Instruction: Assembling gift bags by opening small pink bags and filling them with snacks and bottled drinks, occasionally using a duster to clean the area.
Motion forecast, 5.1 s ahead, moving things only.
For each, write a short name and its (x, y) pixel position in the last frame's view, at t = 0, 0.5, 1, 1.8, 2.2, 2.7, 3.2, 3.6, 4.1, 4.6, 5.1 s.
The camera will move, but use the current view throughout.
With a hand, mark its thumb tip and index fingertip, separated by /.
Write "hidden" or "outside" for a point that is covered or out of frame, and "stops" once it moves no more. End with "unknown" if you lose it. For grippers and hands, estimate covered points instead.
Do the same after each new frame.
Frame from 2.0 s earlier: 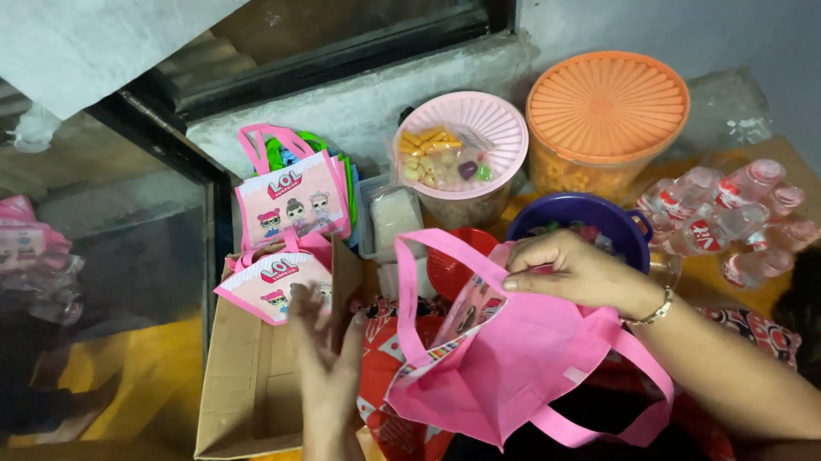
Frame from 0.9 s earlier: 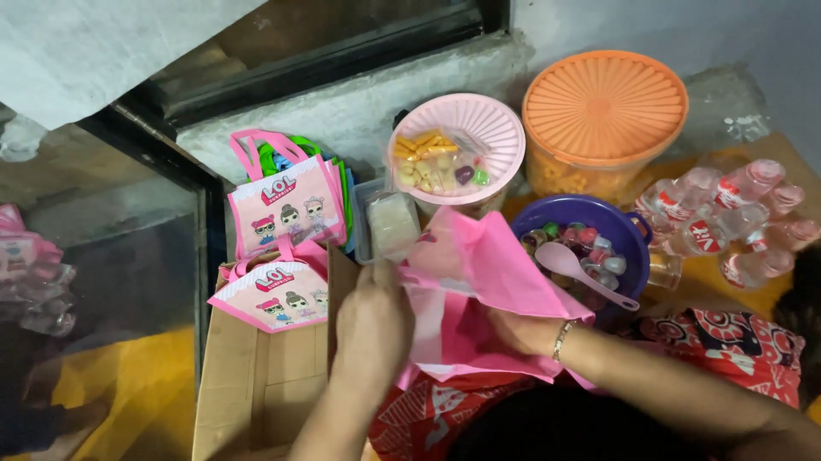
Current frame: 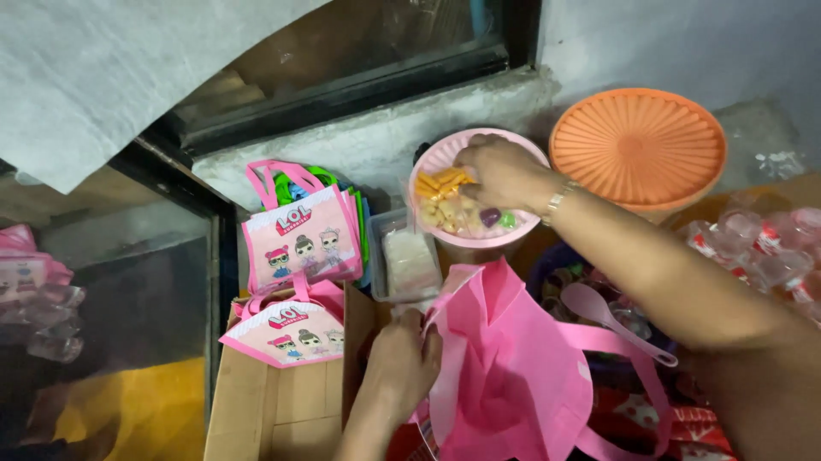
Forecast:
pink fabric gift bag: (503, 365) (492, 348) (492, 357) (483, 354) (505, 359) (494, 360) (490, 356) (500, 353) (500, 350) (487, 360) (492, 348)
packet of orange snack sticks: (443, 183) (430, 177) (468, 114) (478, 311) (494, 306) (480, 291) (479, 292) (487, 289) stops
packet of pale yellow puffs: (445, 214) (445, 214) (445, 214) (445, 214) (445, 214) (445, 214) (445, 214) (445, 214) (445, 214) (424, 213) (435, 177)
left hand: (431, 330)/(424, 335) (426, 339)/(427, 333) (418, 328)/(423, 314) (415, 322)/(422, 288) (455, 336)/(444, 284) (429, 348)/(445, 308) (429, 353)/(425, 299) (452, 367)/(439, 292) (443, 376)/(445, 300) (441, 380)/(449, 311) (436, 377)/(442, 307)
right hand: (466, 192)/(457, 168) (439, 191)/(436, 165) (484, 122)/(487, 123) (496, 331)/(476, 299) (503, 329)/(485, 287) (482, 301)/(480, 289) (486, 306)/(492, 306) (501, 313)/(511, 259) (460, 212)/(454, 192) (428, 220)/(425, 217) (452, 157)/(441, 129)

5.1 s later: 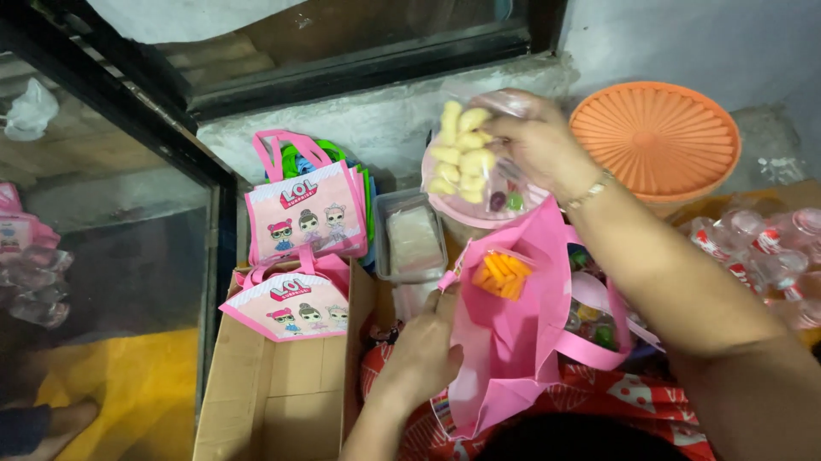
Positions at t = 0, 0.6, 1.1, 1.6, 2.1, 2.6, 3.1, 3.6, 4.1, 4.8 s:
pink fabric gift bag: (508, 323) (506, 322) (494, 324) (491, 328) (506, 312) (507, 311) (507, 313) (509, 321) (501, 321) (503, 322)
packet of pale yellow puffs: (460, 151) (479, 281) (453, 262) (449, 267) (474, 274) stops
packet of round brown cookies: (511, 168) (511, 168) (511, 168) (511, 168) (524, 172) (511, 168) (543, 152) (558, 229) (500, 292) (513, 287)
left hand: (451, 349)/(460, 281) (470, 330)/(451, 266) (455, 314)/(461, 272) (450, 323)/(452, 279) (443, 332)/(449, 279) (445, 337)/(454, 284) (448, 334)/(452, 285) (452, 335)/(452, 285) (443, 324)/(440, 275) (476, 380)/(444, 317)
right hand: (482, 131)/(473, 101) (489, 283)/(488, 266) (471, 299)/(466, 279) (453, 319)/(452, 287) (548, 168)/(541, 164) (501, 173)/(505, 154) (572, 133)/(576, 127) (570, 183)/(563, 194) (505, 283)/(499, 282) (510, 285)/(513, 290)

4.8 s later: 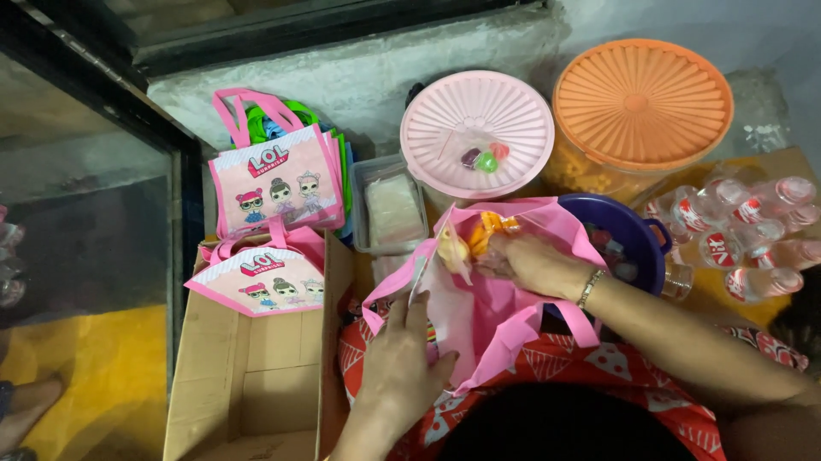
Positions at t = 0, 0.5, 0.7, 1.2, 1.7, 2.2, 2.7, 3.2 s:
pink fabric gift bag: (481, 297) (487, 295) (490, 295) (497, 299) (506, 294) stops
packet of round brown cookies: (493, 260) (493, 270) (499, 287) (512, 284) stops
packet of colorful jelly cups: (484, 158) (484, 158) (484, 158) (484, 158) (484, 158) (479, 151) (562, 155) (473, 303)
left hand: (453, 356)/(421, 292) (452, 348)/(427, 293) (463, 342)/(437, 318) (485, 396)/(421, 314) (488, 409)/(426, 315) (485, 410)/(424, 311) (483, 400)/(427, 305) (479, 384)/(426, 304)
right hand: (490, 258)/(492, 264) (510, 273)/(497, 277) (514, 282)/(502, 294) (506, 280)/(515, 299) (487, 140)/(494, 151) (466, 166)/(477, 145) (547, 151)/(573, 128) (476, 318)/(474, 300)

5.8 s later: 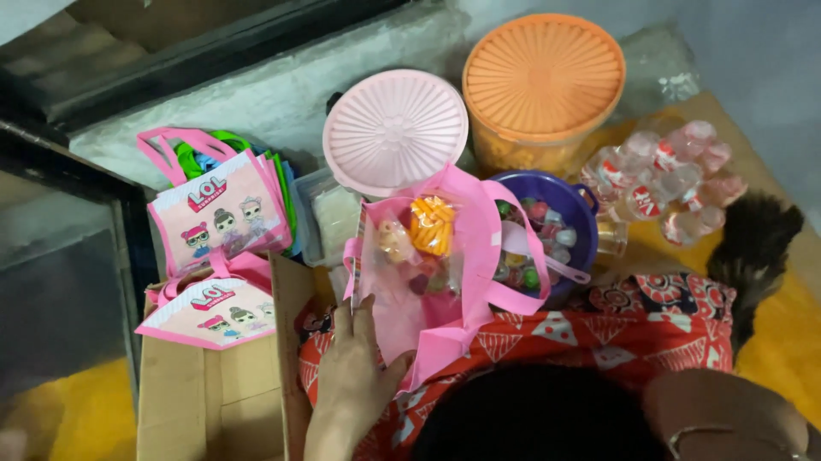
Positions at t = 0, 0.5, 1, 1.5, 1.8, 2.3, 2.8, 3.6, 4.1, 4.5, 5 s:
pink fabric gift bag: (426, 271) (423, 277) (429, 270) (426, 273) (425, 271) (430, 272) (438, 291) (443, 286) (435, 295) (453, 299) (396, 365)
small water bottle with red label: (693, 224) (693, 224) (693, 224) (690, 225) (693, 228) (635, 226) (444, 334) (445, 319) (460, 331) stops
left hand: (412, 353)/(369, 296) (411, 354)/(366, 296) (402, 351)/(371, 314) (401, 364)/(362, 320) (403, 362)/(366, 319) (440, 377)/(367, 318) (456, 404)/(363, 319) (405, 375)/(357, 309) (402, 381)/(351, 313) (402, 386)/(368, 307) outside/(357, 380)

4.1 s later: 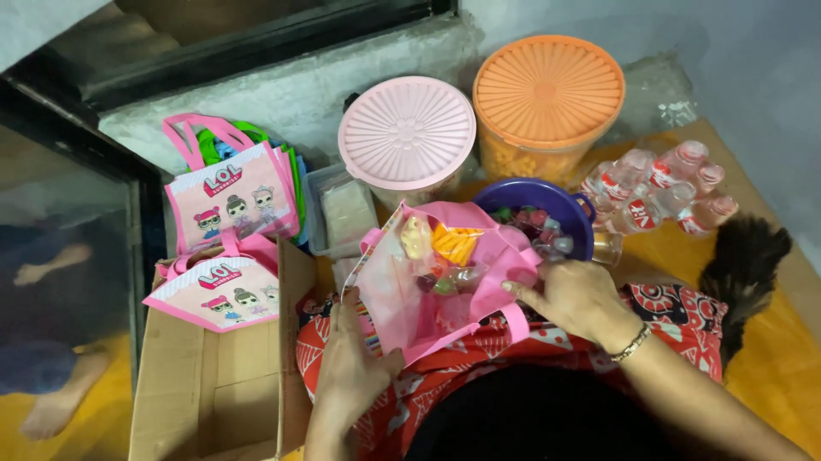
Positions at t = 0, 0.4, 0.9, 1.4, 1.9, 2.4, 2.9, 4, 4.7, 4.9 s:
pink fabric gift bag: (434, 279) (450, 282) (394, 324) (361, 364) (359, 369) (370, 361) (388, 365) (401, 352) (392, 365) (378, 378)
left hand: (396, 357)/(352, 291) (396, 359)/(370, 284) (307, 407)/(358, 334) (302, 419)/(301, 353) (310, 382)/(312, 375) (332, 372)/(324, 387) (363, 393)/(368, 392) (404, 414)/(397, 379) (376, 386)/(371, 377) (337, 399)/(347, 393)
right hand: (509, 286)/(553, 294) (500, 280)/(531, 299) (419, 327)/(446, 341) (364, 374)/(407, 383) (361, 375)/(392, 386) (365, 363)/(391, 373) (369, 370)/(389, 376) (403, 384)/(401, 377) (388, 368)/(374, 356) (372, 366)/(379, 361)

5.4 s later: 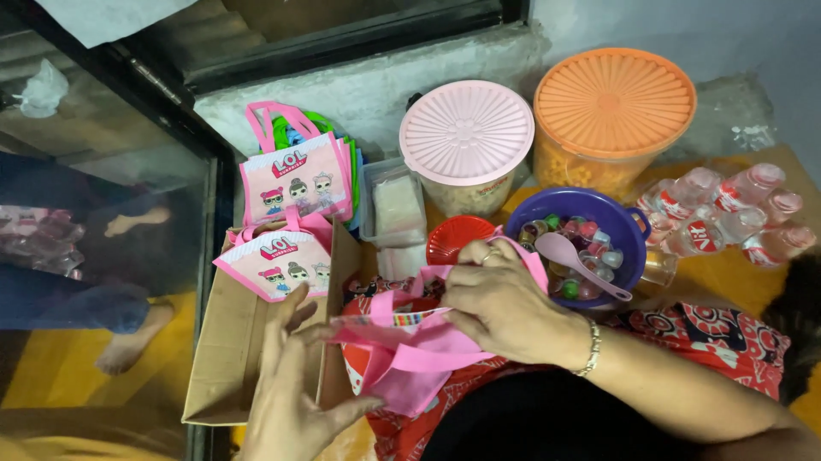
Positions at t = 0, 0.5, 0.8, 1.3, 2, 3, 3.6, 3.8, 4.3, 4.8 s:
pink fabric gift bag: (423, 336) (446, 320) (464, 327) (428, 331) (425, 332) (431, 339) (461, 339) (449, 343) (448, 332) (463, 344)
left hand: (383, 400)/(343, 330) (429, 365)/(416, 329) (422, 346)/(412, 354) (371, 333)/(381, 337) (352, 347)/(346, 338) (378, 342)/(380, 356) (392, 354)/(371, 376) (370, 342)/(346, 375) (374, 341)/(378, 338) (385, 335)/(385, 327)
right hand: (439, 318)/(454, 316) (477, 299)/(488, 303) (494, 300)/(493, 300) (458, 303)/(466, 304) (451, 302)/(462, 301) (461, 389)/(460, 319) (457, 255)/(464, 241) (456, 226)/(456, 213) (486, 318)/(486, 309) (502, 305)/(544, 299)

